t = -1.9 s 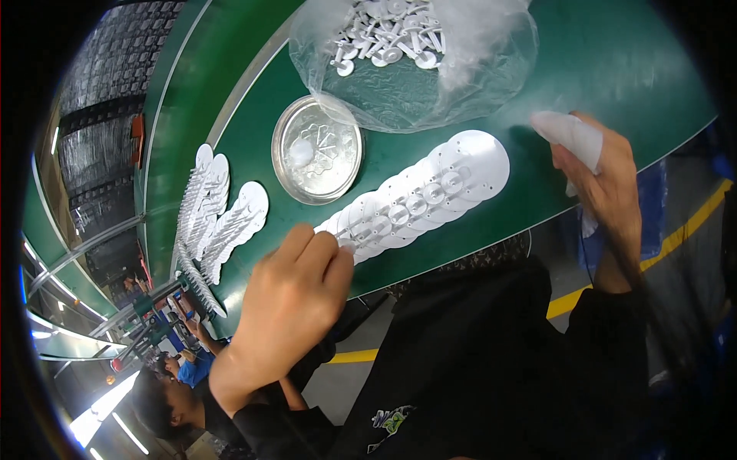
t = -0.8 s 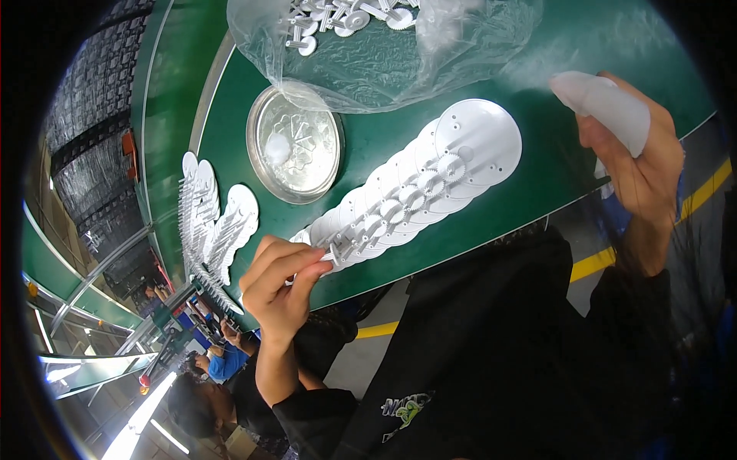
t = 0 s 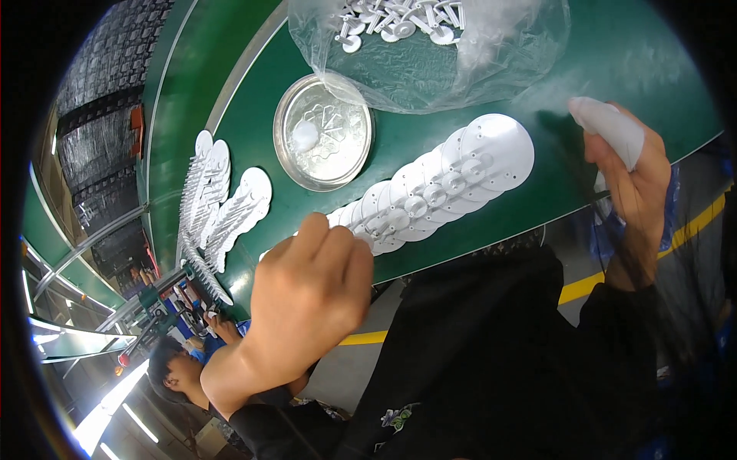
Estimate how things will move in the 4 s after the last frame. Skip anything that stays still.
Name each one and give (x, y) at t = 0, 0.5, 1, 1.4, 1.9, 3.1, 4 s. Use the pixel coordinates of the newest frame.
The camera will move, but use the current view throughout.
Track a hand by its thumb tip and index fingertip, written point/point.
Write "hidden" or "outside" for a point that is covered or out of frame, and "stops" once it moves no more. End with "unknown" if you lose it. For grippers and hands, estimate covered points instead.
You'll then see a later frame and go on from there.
white wiping cloth: (610, 129) (606, 126) (606, 125) (619, 108) (330, 116) (265, 157) (284, 194)
small white plastic gear with shaft: hidden hidden hidden hidden (187, 241) (268, 203) (279, 200)
left hand: (343, 269)/(340, 269) (370, 269)/(352, 251) (429, 44)/(427, 36) (322, 51)/(321, 42) (176, 237)/(181, 230) (266, 213)/(257, 201) (272, 209)/(278, 193)
right hand: (590, 140)/(582, 109) (582, 139)/(567, 110) (585, 141)/(573, 107) (600, 127)/(587, 99) (355, 115)/(313, 124) (281, 186)/(265, 184) (312, 193)/(249, 199)

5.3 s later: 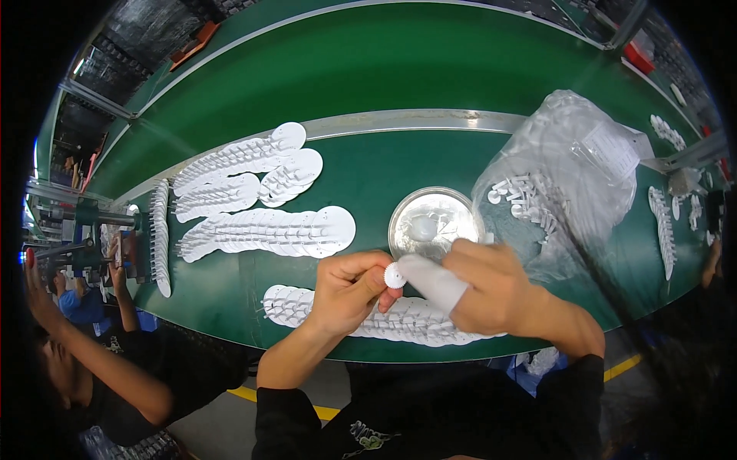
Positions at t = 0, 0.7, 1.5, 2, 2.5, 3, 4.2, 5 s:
white wiping cloth: (434, 282) (459, 261) (448, 223) (455, 237) (471, 247) (464, 257) (467, 262) (468, 266)
small white plastic gear with shaft: (395, 275) (373, 284) (393, 263) (392, 257) (426, 283) (434, 286) (437, 290) (441, 294)
left hand: (385, 272)/(403, 276) (370, 282)/(378, 289) (371, 274)/(376, 262) (373, 269)/(378, 257) (406, 296)/(410, 281) (417, 297)/(414, 283) (427, 298)/(407, 281) (430, 301)/(409, 290)
right hand: (438, 299)/(433, 279) (467, 280)/(462, 269) (465, 244)/(437, 217) (471, 250)/(445, 227) (466, 274)/(442, 257) (463, 278)/(438, 271) (469, 293)/(439, 277) (470, 297)/(441, 282)

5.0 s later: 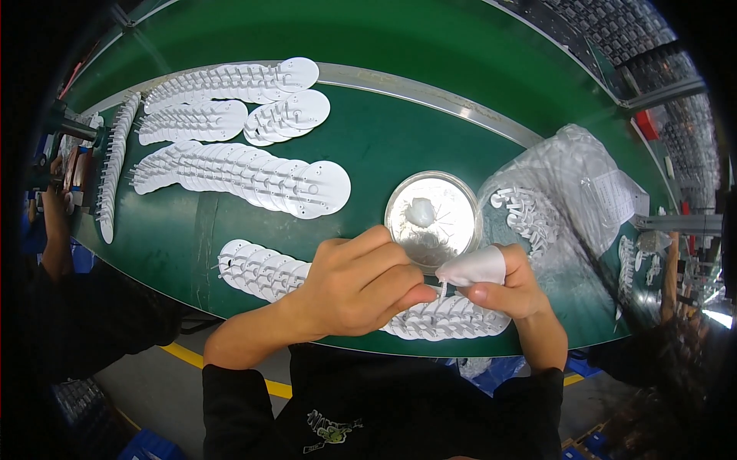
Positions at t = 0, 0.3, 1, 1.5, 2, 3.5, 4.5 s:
white wiping cloth: (474, 266) (474, 268) (492, 266) (500, 277) (544, 336) (544, 340) (557, 320)
small white plastic gear with shaft: (442, 289) (441, 289) (435, 287) (431, 297) (413, 324) hidden hidden
left hand: (428, 294)/(409, 279) (427, 291)/(407, 280) (423, 287)/(417, 274) (408, 292)/(417, 286) (386, 332)/(413, 328) (482, 274)/(498, 266) (515, 211)/(514, 207)
right hand: (468, 297)/(443, 276) (469, 299)/(445, 278) (480, 302)/(461, 271) (490, 315)/(470, 280) (531, 343)/(532, 320) (530, 351)/(534, 328) (556, 329)/(547, 304)

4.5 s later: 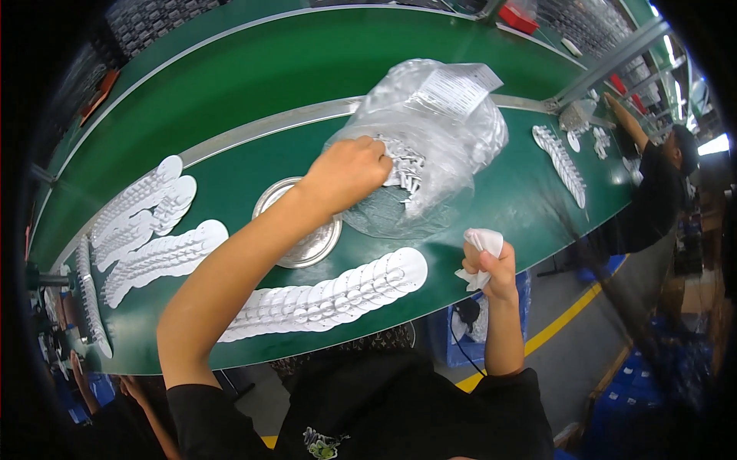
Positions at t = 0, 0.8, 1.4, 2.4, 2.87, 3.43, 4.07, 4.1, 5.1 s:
white wiping cloth: (484, 244) (289, 196) (293, 206) (300, 209) (300, 212) (304, 215) (313, 221) (313, 221) (311, 213)
small white plastic gear with shaft: hidden (263, 240) (272, 242) (275, 246) (277, 249) (289, 252) (292, 249) (292, 249) (284, 241)
left hand: (371, 172)/(370, 170) (252, 253)/(238, 243) (266, 250)/(248, 237) (271, 251)/(257, 238) (273, 254)/(261, 241) (276, 254)/(272, 251) (277, 252)/(275, 254) (277, 252)/(275, 254) (266, 242)/(277, 250)
right hand: (485, 254)/(465, 235) (297, 203)/(261, 216) (303, 214)/(271, 233) (305, 219)/(276, 236) (307, 225)/(279, 239) (309, 232)/(284, 239) (318, 243)/(290, 237) (317, 244)/(290, 238) (310, 232)/(282, 221)

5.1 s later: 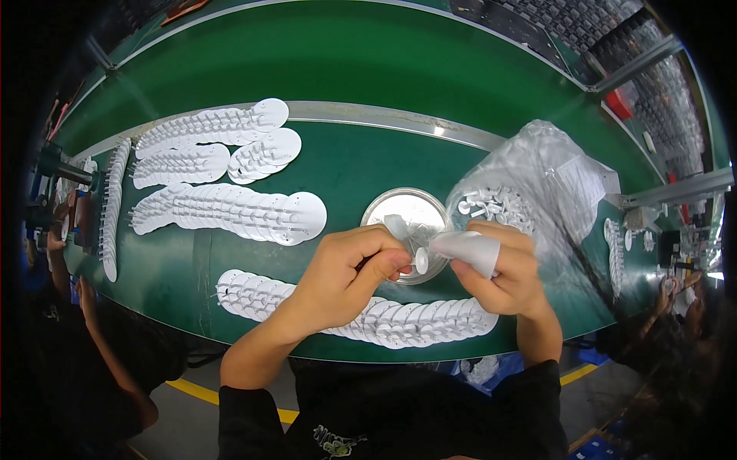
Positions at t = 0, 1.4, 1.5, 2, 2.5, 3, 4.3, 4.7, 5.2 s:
white wiping cloth: (468, 250) (454, 266) (452, 268) (480, 264) (472, 265) (454, 281) (459, 255) (461, 257) (454, 287)
small white plastic gear with shaft: (420, 261) (419, 268) (418, 268) (419, 275) (420, 285) (415, 273) (426, 281) (427, 281) (399, 256)
left hand: (403, 256)/(404, 265) (402, 261)/(405, 273) (403, 259)/(405, 271) (404, 267)/(407, 271) (405, 277)/(406, 276) (399, 268)/(402, 265) (396, 284)/(415, 272) (411, 285)/(415, 266) (389, 254)/(389, 244)
right hand: (454, 264)/(437, 245) (449, 278)/(431, 249) (447, 281)/(430, 250) (458, 277)/(449, 261) (455, 283)/(442, 271) (448, 292)/(432, 285) (456, 269)/(424, 262) (459, 276)/(427, 266) (448, 308)/(427, 299)

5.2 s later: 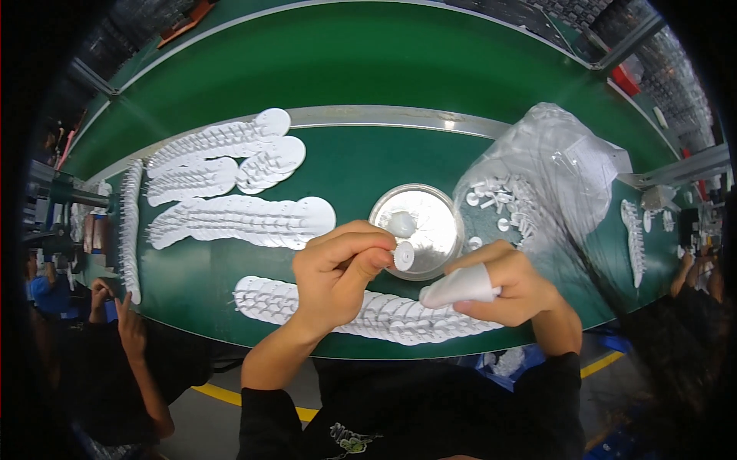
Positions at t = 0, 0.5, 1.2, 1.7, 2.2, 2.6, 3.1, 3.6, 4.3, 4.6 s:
white wiping cloth: (461, 285) (511, 301) (555, 317) (556, 320) (557, 321) (557, 320) (561, 320) (554, 320) (484, 229) (472, 230)
small white plastic gear with shaft: (403, 256) (393, 286) (377, 332) (376, 327) (376, 323) (362, 325) hidden hidden hidden hidden
small white plastic gear with shaft: (474, 243) (474, 243) (474, 243) (474, 243) (474, 243) (474, 243) (474, 243) (476, 242) (453, 265) (424, 250)
left hand: (393, 256)/(393, 245) (382, 289)/(381, 275) (357, 338)/(374, 331) (373, 353)/(397, 338) (360, 331)/(373, 321) (350, 330)/(359, 323) (359, 353)/(386, 337) (467, 254)/(474, 240) (420, 267)/(430, 261) (404, 258)/(398, 245)
right hand: (456, 306)/(433, 299) (498, 321)/(483, 305) (545, 323)/(543, 302) (546, 327)/(544, 308) (548, 327)/(545, 305) (547, 326)/(544, 305) (549, 328)/(545, 306) (543, 327)/(539, 310) (469, 255)/(442, 230) (456, 251)/(431, 226)

